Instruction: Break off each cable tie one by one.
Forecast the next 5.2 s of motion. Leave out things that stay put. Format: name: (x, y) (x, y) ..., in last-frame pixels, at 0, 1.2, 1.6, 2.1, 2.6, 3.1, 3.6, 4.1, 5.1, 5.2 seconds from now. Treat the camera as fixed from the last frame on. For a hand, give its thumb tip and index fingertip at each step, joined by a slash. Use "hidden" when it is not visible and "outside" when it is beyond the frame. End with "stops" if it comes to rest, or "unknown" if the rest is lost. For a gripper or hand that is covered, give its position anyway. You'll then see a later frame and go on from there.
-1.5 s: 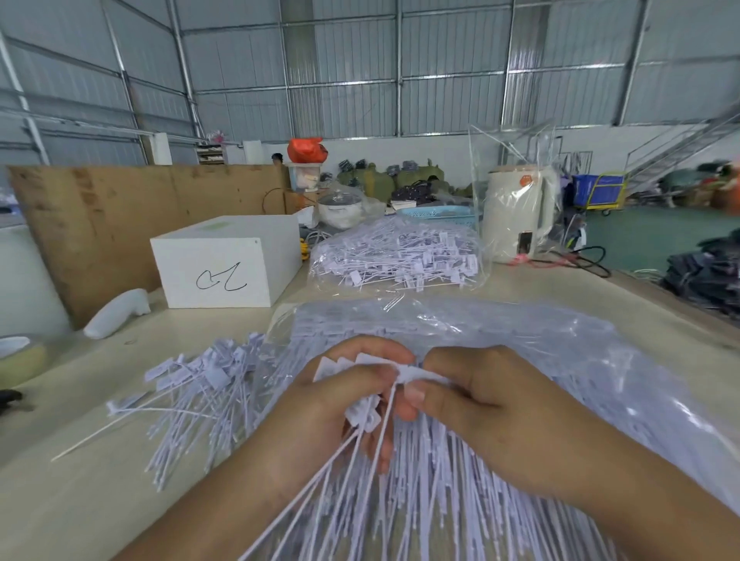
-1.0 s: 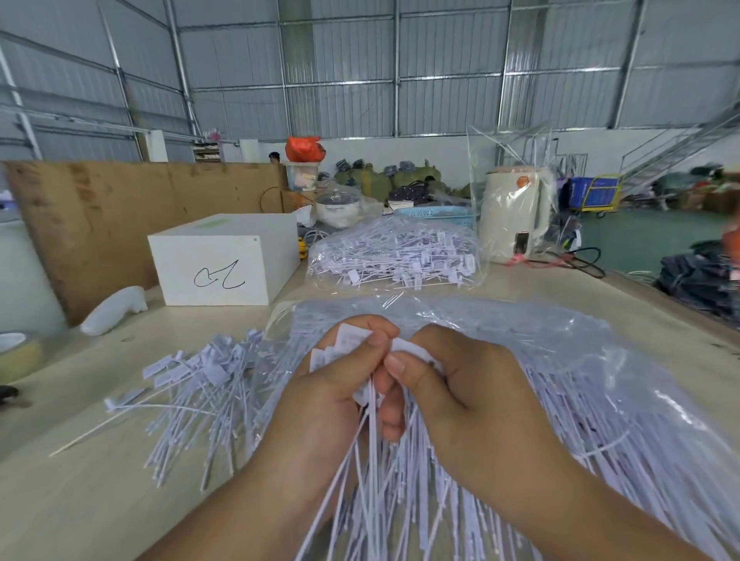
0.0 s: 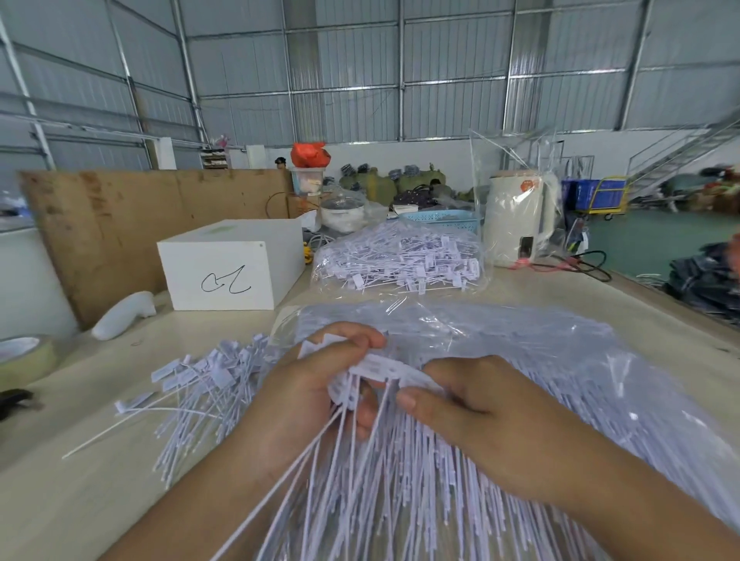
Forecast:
bunch of white cable ties: (353, 379) (363, 372) (349, 377) (373, 386) (369, 387) (340, 375) (370, 391) (359, 378) (354, 375) (362, 378)
left hand: (372, 353)/(388, 353) (381, 341)/(393, 344) (384, 345)/(388, 336) (420, 390)/(423, 379) (401, 371)/(407, 372) (350, 326)/(369, 336) (402, 350)/(420, 366) (395, 363)/(393, 352) (384, 346)/(389, 337) (399, 342)/(410, 343)
right hand: (394, 388)/(430, 416) (386, 360)/(390, 400) (417, 348)/(430, 362) (371, 409)/(362, 357) (384, 393)/(366, 426) (420, 330)/(437, 386) (372, 398)/(392, 305) (387, 384)/(394, 419) (401, 357)/(408, 374) (389, 372)/(399, 366)

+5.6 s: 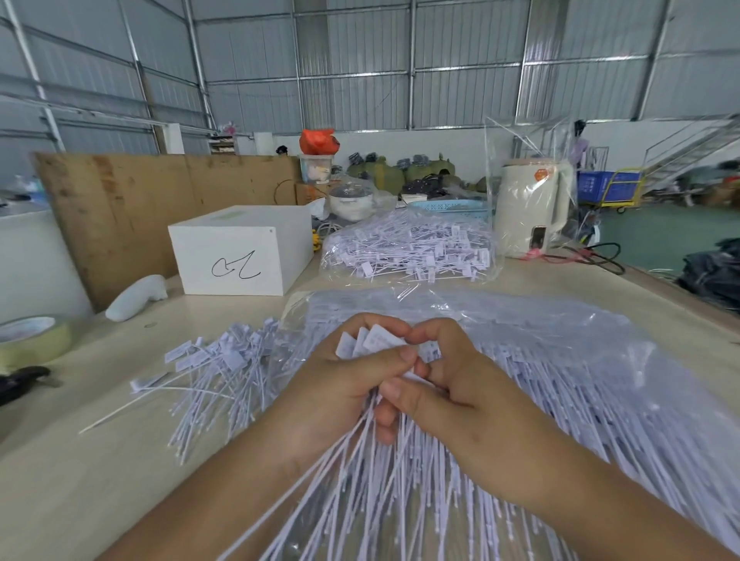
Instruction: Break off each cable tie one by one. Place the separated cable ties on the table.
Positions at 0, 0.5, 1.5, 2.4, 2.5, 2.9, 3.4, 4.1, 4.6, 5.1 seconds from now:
bunch of white cable ties: (379, 361) (373, 357) (384, 362) (357, 337) (350, 331) (377, 322) (269, 283) (241, 365) (234, 371) (234, 371)
left hand: (420, 357)/(417, 339) (420, 353)/(415, 352) (413, 318)/(443, 360) (396, 312)/(379, 289) (387, 303)/(369, 277) (433, 347)/(373, 269) (298, 279)/(320, 293) (261, 340)/(242, 331) (377, 376)/(384, 370) (351, 345)/(361, 356)
right hand: (385, 381)/(391, 353) (390, 366)/(374, 403) (414, 343)/(423, 361) (333, 441)/(328, 374) (324, 484)/(318, 374) (367, 394)/(359, 408) (358, 418)/(359, 397) (398, 388)/(398, 406) (417, 376)/(409, 350) (431, 384)/(420, 354)

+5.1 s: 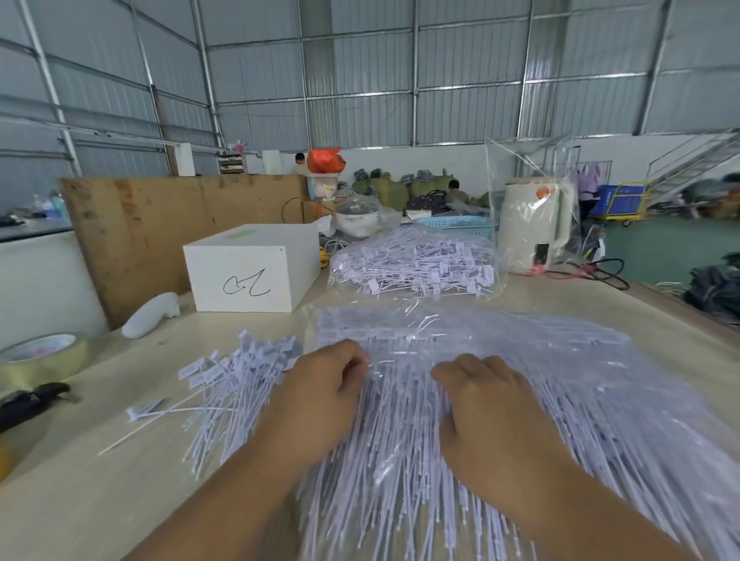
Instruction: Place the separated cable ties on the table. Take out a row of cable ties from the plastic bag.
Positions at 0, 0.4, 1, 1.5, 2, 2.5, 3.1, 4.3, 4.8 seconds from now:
row of white cable ties: hidden hidden hidden (382, 362) (414, 385) (438, 368) (423, 346) (449, 400) (441, 399)
clear plastic bag of cable tie rows: (503, 416) (490, 408) (475, 404) (482, 411) (491, 415) (502, 424) stops
left hand: (360, 363)/(370, 375) (325, 318)/(342, 329) (373, 359)/(364, 371) (360, 346)/(363, 370) (364, 341)/(380, 331) (432, 385)/(425, 374) (347, 335)/(338, 337) (435, 427)/(465, 380) (420, 403)/(432, 394)
right hand: (438, 402)/(426, 372) (374, 372)/(411, 414) (362, 366)/(368, 386) (370, 343)/(382, 348) (427, 395)/(436, 396) (461, 363)/(463, 380) (464, 367)/(475, 344) (431, 408)/(403, 376) (433, 421)/(433, 397)

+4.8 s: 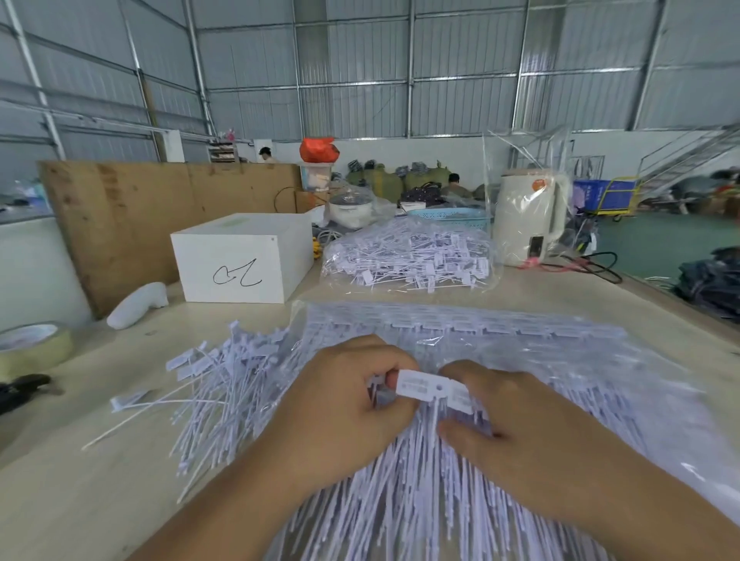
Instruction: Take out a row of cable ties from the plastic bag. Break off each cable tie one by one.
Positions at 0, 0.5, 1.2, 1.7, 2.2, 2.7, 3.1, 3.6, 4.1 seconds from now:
row of white cable ties: (437, 391) (444, 384) (427, 376) (442, 402) (429, 360) (454, 346) (431, 391) (424, 407) (436, 401)
left hand: (415, 395)/(428, 385) (403, 374)/(429, 363) (418, 372)/(431, 363) (442, 408)/(422, 419) (422, 343)/(418, 370) (355, 314)/(365, 318) (418, 386)/(443, 379) (430, 422)/(467, 405) (435, 400)/(450, 402)
right hand: (429, 414)/(429, 388) (494, 432)/(425, 352) (414, 382)/(426, 401) (426, 413)/(445, 434) (424, 362)/(429, 398) (449, 349)/(448, 368) (414, 391)/(442, 359) (427, 417)/(443, 399) (432, 414)/(473, 450)

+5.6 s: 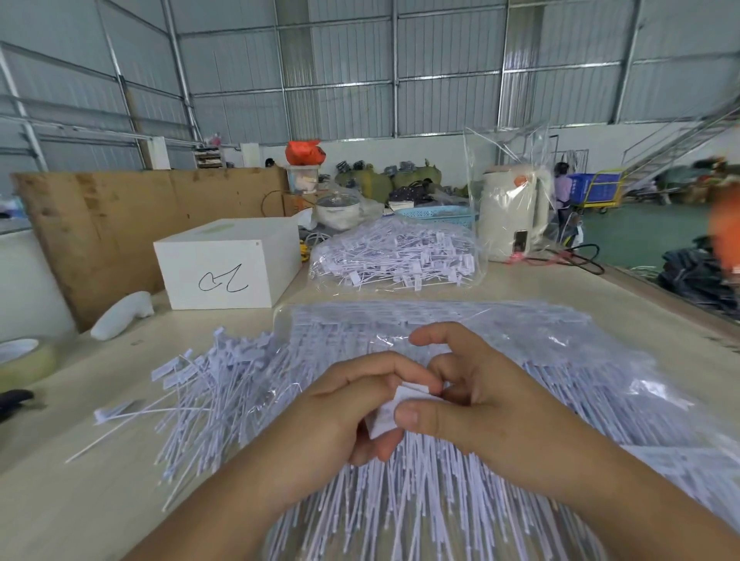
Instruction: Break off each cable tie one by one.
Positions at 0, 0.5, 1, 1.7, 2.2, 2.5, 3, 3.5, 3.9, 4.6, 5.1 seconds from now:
row of white cable ties: (407, 403) (415, 402) (410, 356) (408, 392) (411, 402) (410, 388) (418, 353) (429, 387) (429, 390) (428, 375) (427, 367)
left hand: (400, 382)/(439, 394) (409, 373)/(421, 388) (385, 340)/(413, 345) (382, 356)/(409, 367) (411, 380)/(436, 395) (399, 359)/(417, 373) (397, 342)/(427, 347) (408, 370)/(438, 349) (423, 382)/(446, 383) (420, 375)/(423, 363) (415, 368)/(430, 341)
right hand: (402, 421)/(404, 340) (415, 400)/(459, 430) (408, 355)/(445, 396) (403, 404)/(441, 391) (401, 403)/(436, 413) (420, 386)/(438, 404) (431, 334)/(464, 381) (416, 383)/(435, 358) (418, 410)/(445, 377) (435, 385)/(469, 404) (424, 386)/(447, 405)

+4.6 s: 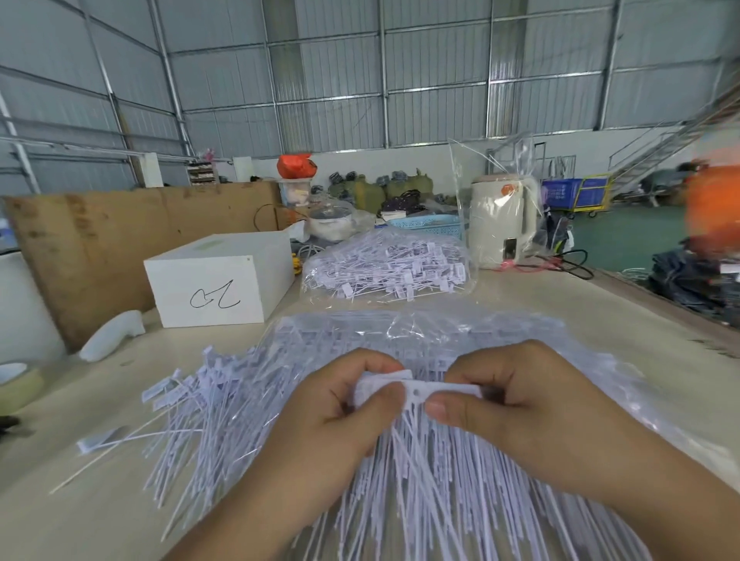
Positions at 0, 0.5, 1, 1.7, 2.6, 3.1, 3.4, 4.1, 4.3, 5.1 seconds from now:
row of white cable ties: (416, 391) (416, 382) (444, 407) (416, 380) (408, 390) (377, 363) (369, 382) (382, 394) (380, 398) (285, 368)
left hand: (408, 391)/(411, 379) (403, 385)/(418, 357) (435, 393)/(437, 374) (406, 375)/(409, 357) (402, 404)/(424, 388) (387, 364)/(413, 359) (398, 384)/(404, 371) (397, 387)/(394, 379) (395, 391)/(400, 380) (325, 348)/(313, 332)
right hand: (424, 401)/(458, 418) (413, 402)/(437, 420) (457, 484)/(474, 441) (432, 380)/(448, 400) (408, 404)/(383, 394) (362, 373)/(359, 375) (350, 423)/(343, 358) (397, 412)/(415, 428) (392, 409)/(403, 437) (442, 297)/(439, 336)

